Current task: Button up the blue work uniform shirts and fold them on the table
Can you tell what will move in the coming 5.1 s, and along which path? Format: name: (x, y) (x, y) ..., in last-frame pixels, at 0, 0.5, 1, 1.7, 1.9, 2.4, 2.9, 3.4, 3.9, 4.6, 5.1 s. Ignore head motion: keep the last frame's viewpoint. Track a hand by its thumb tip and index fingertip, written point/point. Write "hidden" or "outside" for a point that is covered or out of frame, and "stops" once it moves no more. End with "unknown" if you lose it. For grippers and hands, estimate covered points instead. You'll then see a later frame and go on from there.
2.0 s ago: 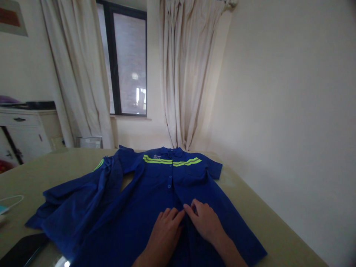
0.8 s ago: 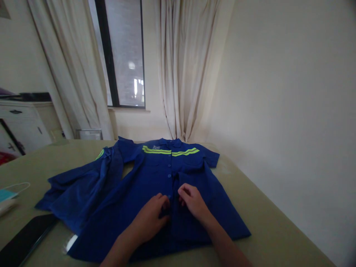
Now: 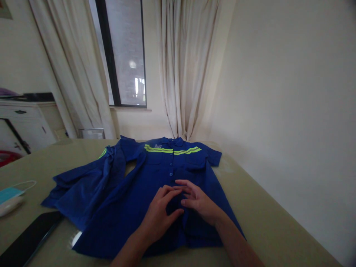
left hand: (180, 207)/(184, 196) (180, 201)/(180, 201) (169, 247)/(172, 241) (170, 192)/(170, 192) (171, 191)/(171, 192) (173, 193)/(173, 194) (175, 204)/(175, 201) (171, 202)/(172, 199) (171, 206)/(175, 204) (171, 204)/(172, 203) (168, 197)/(168, 200)
right hand: (181, 207)/(176, 183) (179, 199)/(176, 196) (189, 183)/(186, 185) (172, 197)/(175, 202) (173, 196)/(174, 200) (174, 198)/(174, 202) (177, 193)/(180, 200) (174, 197)/(173, 196) (173, 199)/(173, 198) (173, 201)/(172, 200) (172, 201)/(172, 196)

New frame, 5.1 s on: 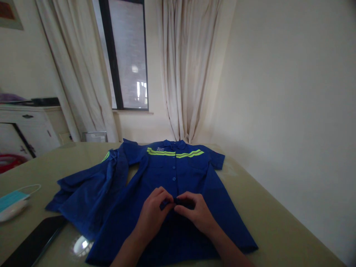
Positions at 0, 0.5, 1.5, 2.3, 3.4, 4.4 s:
left hand: (172, 201)/(172, 204) (173, 201)/(177, 200) (176, 203)/(179, 205) (178, 205)/(177, 206) (178, 216)/(176, 209) (181, 224)/(181, 221)
right hand: (175, 206)/(175, 200) (177, 201)/(176, 197) (179, 205)/(181, 201) (178, 204)/(179, 201) (178, 207)/(181, 207) (180, 209)/(178, 210)

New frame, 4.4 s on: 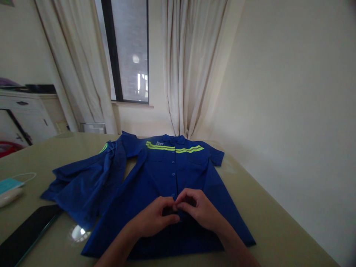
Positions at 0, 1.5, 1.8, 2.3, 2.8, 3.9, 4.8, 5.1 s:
left hand: (178, 217)/(178, 215) (172, 196)/(169, 196) (174, 208)/(171, 209) (178, 241)/(177, 238) (169, 206)/(176, 198) (184, 192)/(183, 198) (172, 192)/(177, 189) (170, 198)/(174, 196)
right hand: (177, 203)/(176, 204) (186, 213)/(183, 205) (192, 205)/(183, 201) (181, 204)/(182, 204) (188, 214)/(183, 206) (183, 189)/(181, 185) (182, 194)/(182, 196) (185, 191)/(182, 196)

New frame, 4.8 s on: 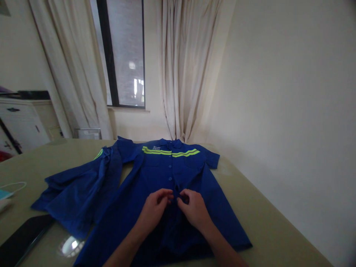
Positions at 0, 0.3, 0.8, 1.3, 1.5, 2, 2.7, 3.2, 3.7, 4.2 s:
left hand: (168, 196)/(173, 193) (167, 203)/(171, 201) (169, 199)/(173, 199) (169, 200)/(173, 202) (169, 200)/(173, 202) (169, 200)/(171, 203) (169, 198)/(172, 200) (170, 197)/(174, 199) (170, 196)/(174, 198) (171, 195)/(174, 192)
right hand: (178, 199)/(178, 200) (181, 195)/(179, 200) (179, 199)/(175, 199) (178, 199)/(174, 199) (178, 199)/(173, 200) (177, 199)/(174, 200) (176, 194)/(172, 195) stops

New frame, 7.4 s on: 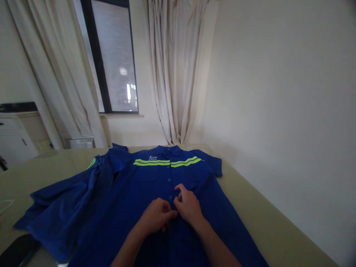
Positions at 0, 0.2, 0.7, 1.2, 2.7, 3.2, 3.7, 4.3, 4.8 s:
left hand: (174, 208)/(171, 216) (168, 196)/(172, 192) (174, 192)/(176, 194) (172, 198)/(176, 200) (172, 191)/(173, 189) (169, 190)/(171, 184) (170, 194)/(174, 184) (169, 194)/(171, 196) (167, 194)/(171, 195)
right hand: (177, 198)/(175, 190) (179, 194)/(178, 189) (177, 188)/(179, 186) (178, 194)/(178, 191) (177, 194)/(173, 196) (173, 194)/(172, 194) (174, 187)/(174, 193) (175, 185)/(174, 195) (175, 191)/(172, 195)

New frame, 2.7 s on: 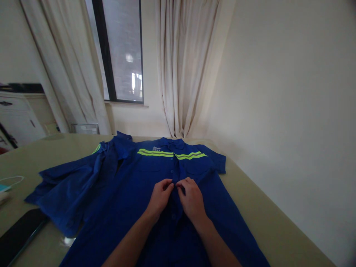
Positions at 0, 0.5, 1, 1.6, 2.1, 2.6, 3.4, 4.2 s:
blue work shirt with neon chest stripes: (172, 192) (173, 191) (173, 191) (173, 191) (173, 191) (173, 191) (172, 194) (174, 208)
left hand: (175, 183)/(176, 182) (172, 182)/(174, 177) (173, 186)/(177, 177) (171, 186)/(174, 188) (170, 186)/(174, 187) (173, 184)/(173, 183) (171, 187)/(170, 178) (178, 218)/(180, 204)
right hand: (180, 186)/(176, 188) (176, 186)/(174, 186) (178, 180)/(176, 186) (179, 178)/(176, 188) (177, 183)/(174, 187) (177, 186)/(176, 188) (182, 182)/(182, 174) (182, 183)/(180, 183)

